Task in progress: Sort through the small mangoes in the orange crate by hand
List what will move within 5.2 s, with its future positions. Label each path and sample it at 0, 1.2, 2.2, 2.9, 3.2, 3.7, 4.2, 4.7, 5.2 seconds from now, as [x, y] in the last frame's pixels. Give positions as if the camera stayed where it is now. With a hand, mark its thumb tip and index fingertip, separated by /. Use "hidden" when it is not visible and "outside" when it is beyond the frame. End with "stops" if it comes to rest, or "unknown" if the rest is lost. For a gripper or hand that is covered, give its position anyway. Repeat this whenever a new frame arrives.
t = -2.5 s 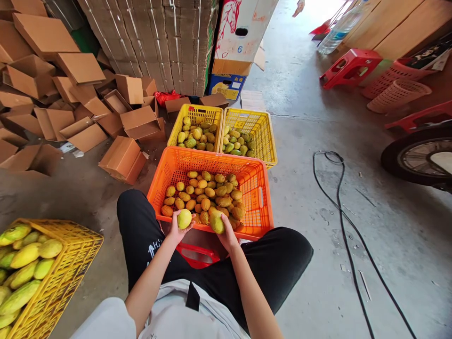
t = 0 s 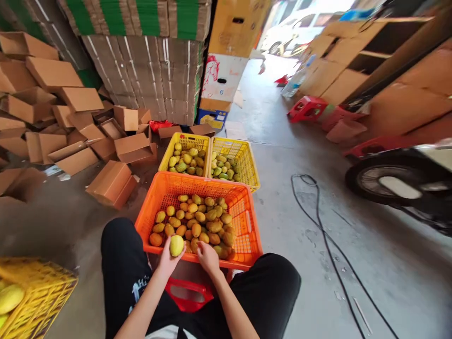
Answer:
small yellow mango: hidden hidden hidden [168, 237] [168, 237] [175, 232] [177, 231] [181, 236] [180, 235]
left hand: [172, 234]/[175, 232] [181, 225]/[177, 225] [170, 221]/[170, 213] [171, 242]/[165, 234] [173, 241]/[168, 236] [181, 233]/[175, 230] [176, 225]/[175, 225] [178, 225]/[183, 229] [185, 230]/[180, 227]
right hand: [197, 246]/[195, 244] [197, 246]/[197, 249] [201, 248]/[201, 254] [219, 239]/[223, 229] [218, 235]/[215, 225] [206, 235]/[209, 234] [209, 230]/[208, 230] [210, 233]/[211, 232] [203, 233]/[208, 234]

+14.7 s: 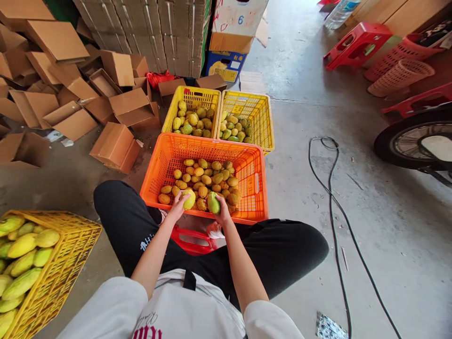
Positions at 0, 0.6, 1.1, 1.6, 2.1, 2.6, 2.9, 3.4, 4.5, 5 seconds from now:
left hand: [190, 194]/[187, 193] [182, 187]/[188, 187] [184, 190]/[185, 191] [181, 187]/[190, 191] [187, 191]/[187, 191] [181, 187]/[190, 190] [181, 187]/[188, 191] [185, 190]/[187, 190] [187, 190]/[186, 190] [182, 189]/[189, 189]

